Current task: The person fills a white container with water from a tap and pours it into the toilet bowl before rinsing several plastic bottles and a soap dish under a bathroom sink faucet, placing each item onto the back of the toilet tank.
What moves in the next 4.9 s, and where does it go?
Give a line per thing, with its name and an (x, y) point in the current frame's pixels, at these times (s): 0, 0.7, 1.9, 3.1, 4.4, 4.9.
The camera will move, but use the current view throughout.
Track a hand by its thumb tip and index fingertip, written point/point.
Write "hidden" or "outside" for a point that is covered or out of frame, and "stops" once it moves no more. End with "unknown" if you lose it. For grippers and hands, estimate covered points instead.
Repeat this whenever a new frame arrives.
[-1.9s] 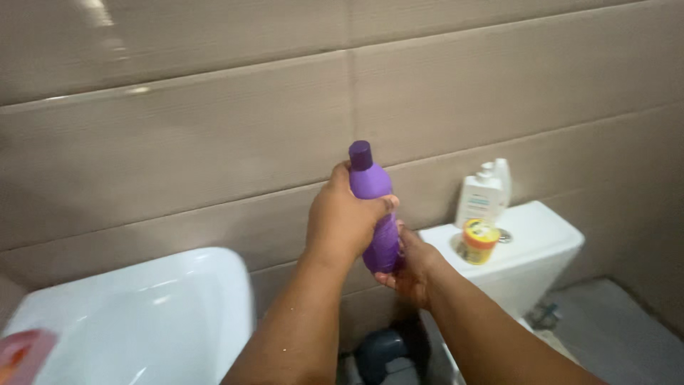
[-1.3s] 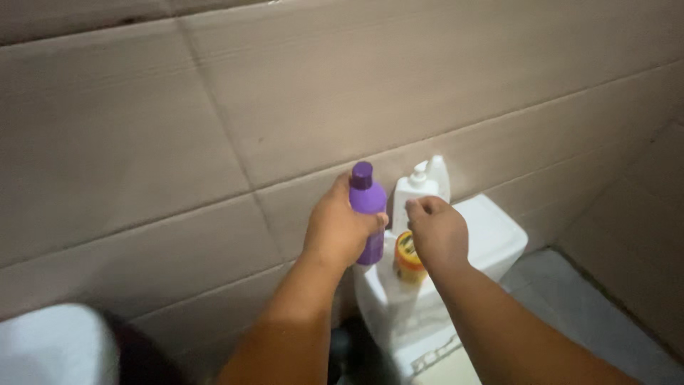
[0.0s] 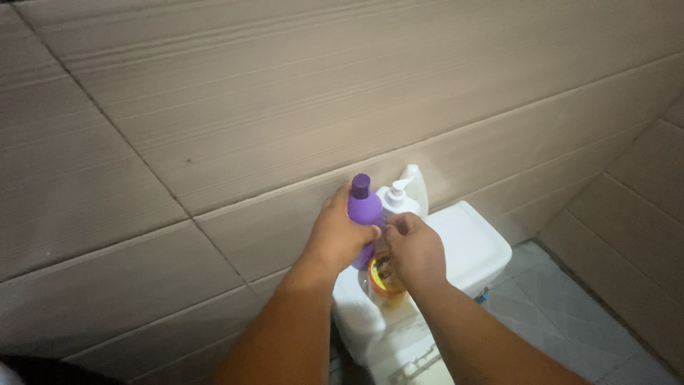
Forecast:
left hand: (377, 233)/(358, 184) (143, 302)/(136, 265) outside outside outside outside
right hand: (387, 228)/(390, 221) (222, 279)/(234, 274) outside outside outside outside

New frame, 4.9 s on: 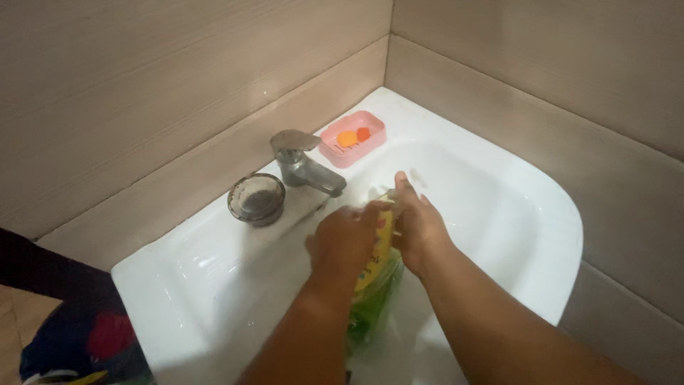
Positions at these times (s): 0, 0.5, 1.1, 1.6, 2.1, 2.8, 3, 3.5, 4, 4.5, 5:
yellow baby wash pump bottle: (379, 244) (376, 248) (421, 240) outside outside outside outside outside outside outside hidden
left hand: (376, 207)/(366, 218) (408, 199)/(386, 199) (467, 207)/(441, 175) outside outside outside outside outside outside (521, 241)/(507, 231) (353, 243)/(360, 238)
right hand: (402, 177)/(393, 195) (420, 163)/(366, 187) (433, 257)/(454, 237) outside outside outside outside outside outside (649, 277)/(636, 273) (376, 272)/(397, 256)

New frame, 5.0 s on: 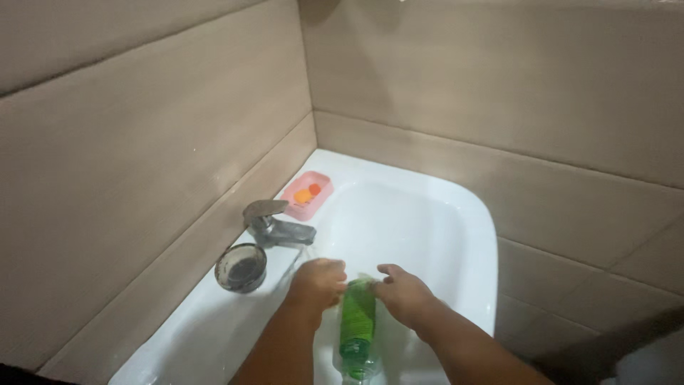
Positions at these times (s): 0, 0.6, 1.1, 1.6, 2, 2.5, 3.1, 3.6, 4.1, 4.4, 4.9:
green bottle with blue cap: (358, 324) (337, 300) (333, 293) (334, 303) (337, 283) (374, 264) (374, 273) (386, 248) (549, 217) outside outside
left hand: (343, 266)/(346, 261) (319, 265)/(325, 270) (325, 247)/(331, 248) (324, 253)/(322, 252) (326, 243)/(327, 249) (310, 232)/(317, 232) (356, 253)/(371, 251) (395, 253)/(382, 236) (588, 228)/(547, 204) outside outside
right hand: (368, 284)/(379, 268) (342, 285)/(369, 263) (336, 276)/(329, 261) (302, 251)/(309, 253) (340, 241)/(331, 264) (381, 239)/(360, 258) (373, 243)/(355, 250) (420, 242)/(403, 260) (560, 229)/(558, 192) outside outside

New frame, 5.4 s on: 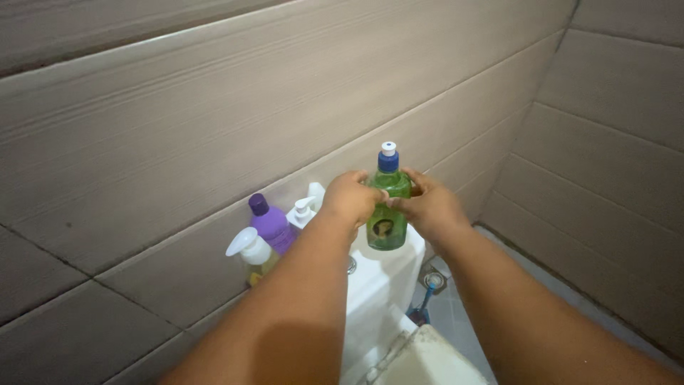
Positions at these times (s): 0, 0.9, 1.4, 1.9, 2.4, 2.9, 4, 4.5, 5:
green bottle with blue cap: (387, 206) (372, 194) (370, 186) (371, 186) (360, 187) stops
left hand: (383, 199)/(367, 178) (368, 197)/(355, 186) (363, 197)/(352, 171) (359, 199)/(355, 179) (363, 205)/(355, 188) (63, 307)/(71, 278) unknown
right hand: (391, 205)/(403, 172) (374, 198)/(377, 174) (368, 197)/(376, 161) (369, 199)/(388, 158) (379, 198)/(397, 164) (209, 219)/(232, 174) unknown

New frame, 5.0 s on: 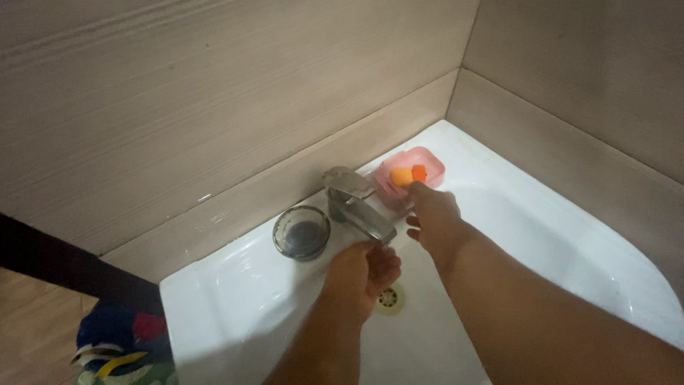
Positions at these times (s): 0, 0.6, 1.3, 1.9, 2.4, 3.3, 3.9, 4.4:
pink soap dish with soap: (408, 178) (464, 226) (517, 311) outside hidden hidden hidden hidden
left hand: (371, 245)/(381, 248) (379, 246)/(379, 252) (414, 345)/(413, 331) outside unknown
right hand: (410, 183)/(414, 196) (481, 227)/(473, 232) (550, 306)/(528, 306) outside unknown

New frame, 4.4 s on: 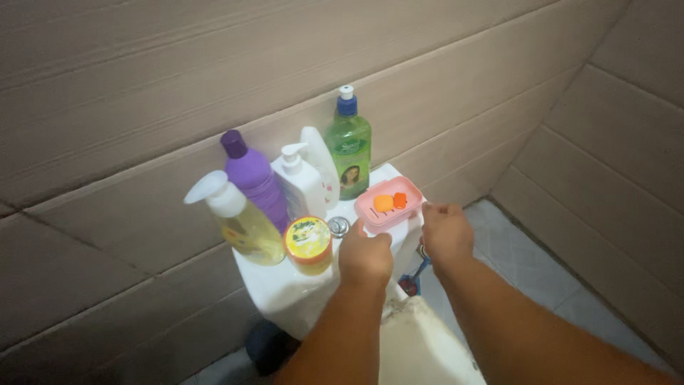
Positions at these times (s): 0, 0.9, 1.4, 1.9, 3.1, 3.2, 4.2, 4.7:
pink soap dish with soap: (389, 204) outside hidden hidden hidden hidden hidden hidden
left hand: (385, 239)/(362, 222) outside unknown
right hand: (424, 203)/(426, 215) outside unknown

